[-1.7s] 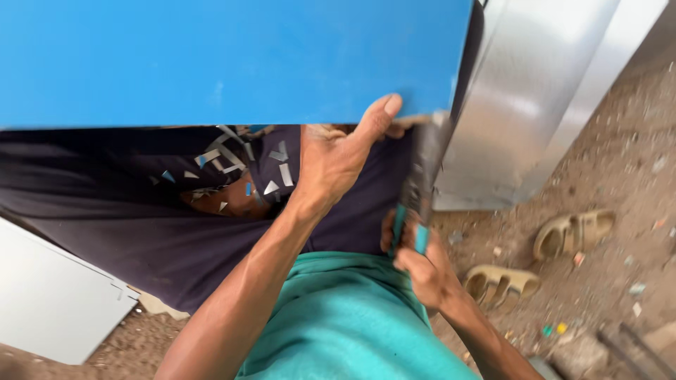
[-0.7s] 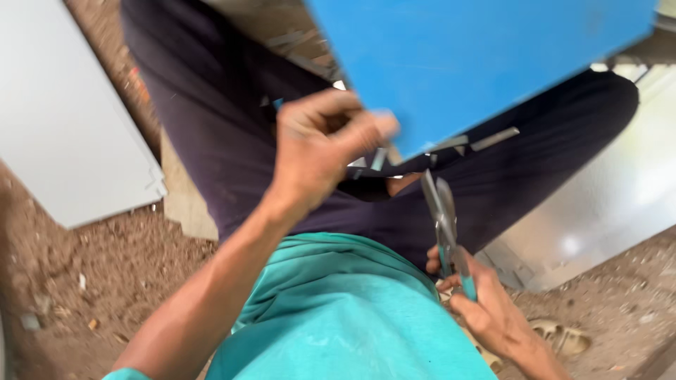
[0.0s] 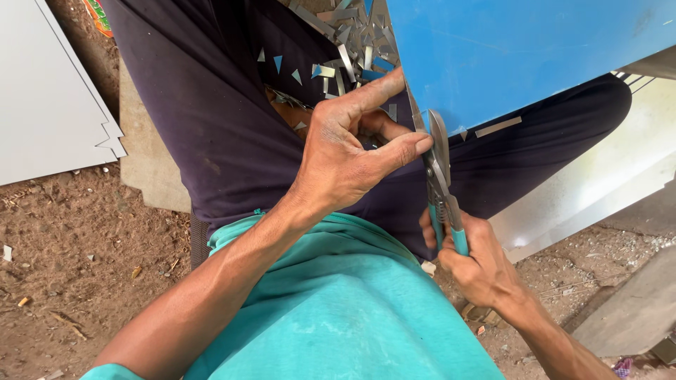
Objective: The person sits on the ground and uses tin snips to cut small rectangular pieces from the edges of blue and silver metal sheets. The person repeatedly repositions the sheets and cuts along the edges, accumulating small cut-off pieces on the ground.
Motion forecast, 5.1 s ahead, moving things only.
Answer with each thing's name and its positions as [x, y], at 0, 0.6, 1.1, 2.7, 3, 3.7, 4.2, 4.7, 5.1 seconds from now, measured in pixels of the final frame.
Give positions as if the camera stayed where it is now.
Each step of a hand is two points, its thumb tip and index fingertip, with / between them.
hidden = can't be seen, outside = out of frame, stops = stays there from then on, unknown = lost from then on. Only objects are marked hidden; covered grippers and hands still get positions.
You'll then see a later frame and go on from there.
tin snips with teal handles: [441, 190] [451, 218] [476, 211] [420, 188] [368, 197] [404, 193] [422, 200] [397, 182] [384, 161]
blue metal sheet with grey back: [518, 47] [465, 43] outside outside outside outside stops
silver metal sheet with narrow blue strip: hidden hidden hidden outside outside outside outside [426, 5] [360, 26]
left hand: [420, 144]/[414, 73] [416, 159]/[419, 140] [543, 168]/[536, 164] [74, 119]/[82, 65] outside [161, 21]/outside [279, 50]/[239, 29] [269, 145]/[271, 123] [251, 151]/[218, 144]
right hand: [444, 255]/[427, 229] [440, 265]/[433, 260] [435, 256]/[431, 217] [412, 246]/[402, 232] [379, 251]/[366, 241] [396, 245]/[385, 233] [418, 253]/[407, 244] [431, 252]/[401, 210] [430, 222]/[400, 193]

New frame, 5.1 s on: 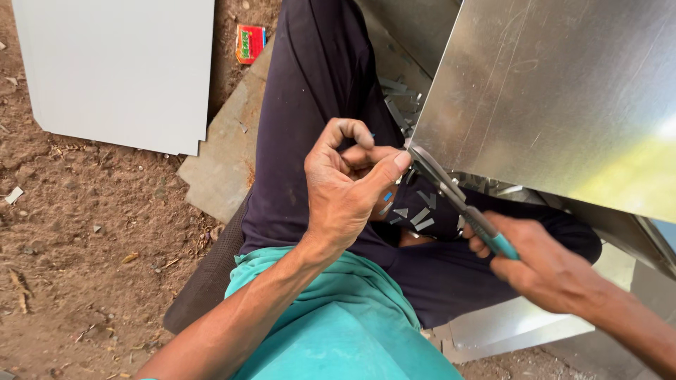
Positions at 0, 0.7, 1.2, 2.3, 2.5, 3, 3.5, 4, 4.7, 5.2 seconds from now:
tin snips with teal handles: [461, 203] [484, 264] [482, 246] [496, 261] [502, 245] [506, 242] [467, 245] [473, 217] [473, 215] [458, 259]
silver metal sheet with narrow blue strip: [560, 100] [631, 92] [630, 148] [552, 90] [554, 109] [528, 107] [612, 116] [566, 98] [567, 96] [598, 118]
left hand: [400, 156]/[367, 143] [491, 36]/[470, 91] [502, 164]/[500, 159] [563, 180]/[553, 182] [566, 195]/[558, 189] [562, 193]/[557, 186] [500, 138]/[489, 118] [473, 154]/[433, 135] [474, 169]/[432, 148] [470, 157]/[471, 150]
right hand: [492, 263]/[465, 233] [475, 307]/[469, 304] [466, 302]/[452, 273] [461, 298]/[452, 270] [465, 283]/[458, 260] [467, 279]/[456, 268] [465, 308]/[441, 264] [478, 283]/[451, 237] [478, 269]/[461, 253] [451, 301]/[445, 299]

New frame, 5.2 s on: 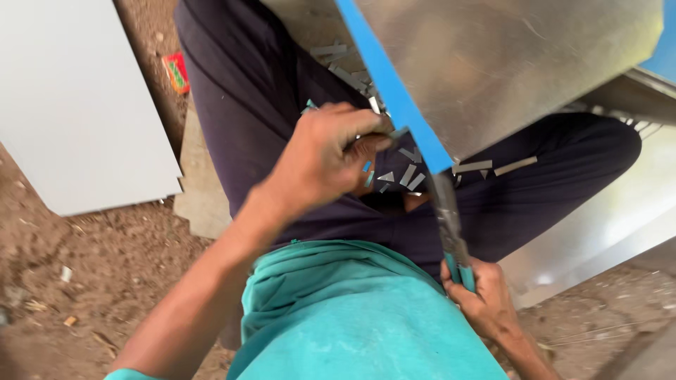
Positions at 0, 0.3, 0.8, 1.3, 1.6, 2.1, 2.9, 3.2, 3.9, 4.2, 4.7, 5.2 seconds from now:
tin snips with teal handles: [450, 230] [485, 220] [497, 214] [475, 233] [481, 212] [477, 203] [461, 212] [455, 195] [449, 222] [448, 215] [447, 213] [442, 195]
silver metal sheet with narrow blue strip: [496, 58] [469, 43] [473, 56] [478, 36] [473, 33] [454, 31] [466, 45] [478, 30] outside [569, 8] [508, 19] [501, 38]
left hand: [386, 142]/[383, 135] [458, 114]/[445, 118] [539, 173]/[533, 168] [546, 161]/[535, 158] [544, 166]/[531, 158] [545, 163]/[527, 151] [420, 165]/[420, 131] [413, 145]/[386, 114] [439, 147]/[441, 133] [377, 97]/[375, 85] [403, 109]/[396, 61] [400, 128]/[393, 64]
right hand: [450, 278]/[446, 276] [455, 277]/[442, 258] [456, 263]/[447, 231] [446, 285]/[434, 248] [450, 271]/[440, 231] [444, 262]/[431, 245] [470, 273]/[450, 239] [471, 256]/[455, 231] [453, 268]/[449, 264] [448, 274]/[433, 258] [450, 277]/[427, 247] [447, 259]/[431, 241]

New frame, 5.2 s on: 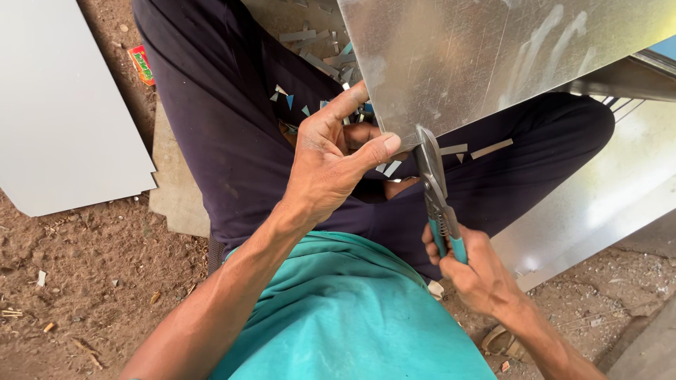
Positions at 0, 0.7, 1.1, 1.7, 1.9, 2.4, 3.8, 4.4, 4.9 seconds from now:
tin snips with teal handles: [438, 201] [447, 207] [454, 199] [456, 190] [450, 215] [450, 209] [394, 194] [468, 235] [400, 216]
silver metal sheet with narrow blue strip: [491, 53] [390, 45] [396, 61] [362, 46] [356, 44] [428, 72] [362, 57] [411, 63] [500, 97]
left hand: [396, 142]/[386, 79] [439, 134]/[446, 137] [455, 140]/[457, 137] [438, 101]/[422, 101] [461, 143]/[449, 140] [465, 151]/[461, 144] [326, 171]/[301, 113] [289, 62]/[296, 56] [357, 163]/[333, 143]
right hand: [446, 264]/[430, 246] [426, 274]/[414, 231] [425, 262]/[419, 218] [464, 243]/[467, 240] [435, 261]/[430, 258] [416, 265]/[405, 236] [422, 261]/[399, 229] [465, 298]/[445, 270] [409, 285]/[391, 250]

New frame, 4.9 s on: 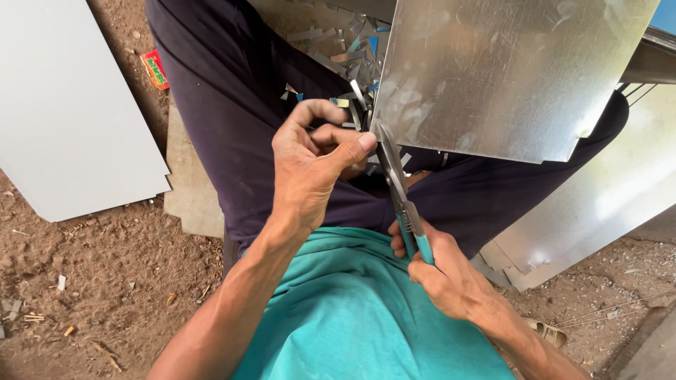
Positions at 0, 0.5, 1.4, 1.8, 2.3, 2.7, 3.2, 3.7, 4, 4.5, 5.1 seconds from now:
tin snips with teal handles: [404, 201] [420, 239] [424, 182] [429, 187] [434, 169] [427, 173] [432, 177] [434, 178] [440, 180] [435, 174] [431, 168]
silver metal sheet with narrow blue strip: [507, 72] [564, 25] [13, 146] outside outside [14, 188] [22, 202] outside outside outside [9, 135]
left hand: [362, 142]/[338, 123] [403, 117]/[394, 120] [145, 174]/[137, 162] [9, 210]/outside outside [16, 273]/[17, 273] outside unknown
right hand: [413, 268]/[395, 235] [430, 280]/[429, 274] [424, 228]/[416, 224] [417, 225]/[411, 213] [433, 212]/[429, 208] [433, 219]/[425, 212] [438, 227]/[426, 221] [436, 222]/[427, 213] [443, 228]/[432, 222] [440, 223]/[429, 217] [436, 217]/[425, 213]

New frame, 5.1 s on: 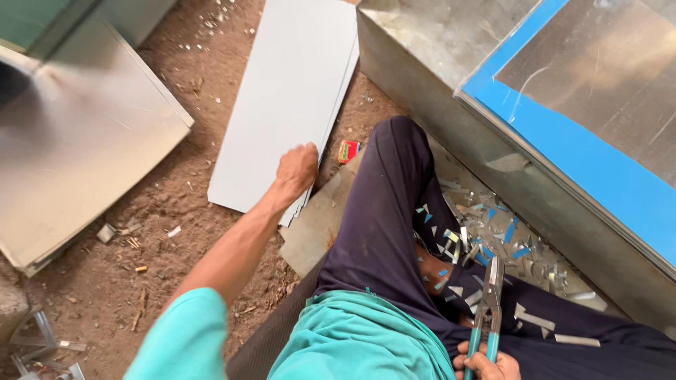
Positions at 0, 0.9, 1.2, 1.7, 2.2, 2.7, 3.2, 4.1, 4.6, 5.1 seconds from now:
tin snips with teal handles: [488, 312] [488, 320] [484, 315] [479, 314] [480, 315] [483, 317] [492, 318] [504, 277] [503, 278] [534, 313]
silver metal sheet with narrow blue strip: [287, 106] [285, 111] [271, 107] [185, 62] [265, 116] [291, 109] [289, 115] stops
silver metal sheet with wide blue band: [594, 100] [594, 100] [594, 100] [594, 100] [594, 100] [594, 100] outside [628, 113] [644, 100] outside
left hand: [312, 154]/[303, 137] [301, 154]/[295, 141] [224, 103]/[217, 104] [215, 86]/[211, 88] [313, 134]/[297, 130] [319, 133]/[304, 115] [527, 167]/[518, 124] [518, 195]/[523, 197] [534, 143]/[496, 169] [584, 234]/[579, 234]
right hand: [471, 360]/[461, 351] [470, 362]/[460, 352] [469, 359]/[458, 350] [468, 358]/[455, 350] [464, 358]/[453, 350] [470, 358]/[458, 350] [474, 366]/[468, 353] [476, 320]/[468, 298] [485, 316]/[475, 314] [493, 342]/[493, 307]

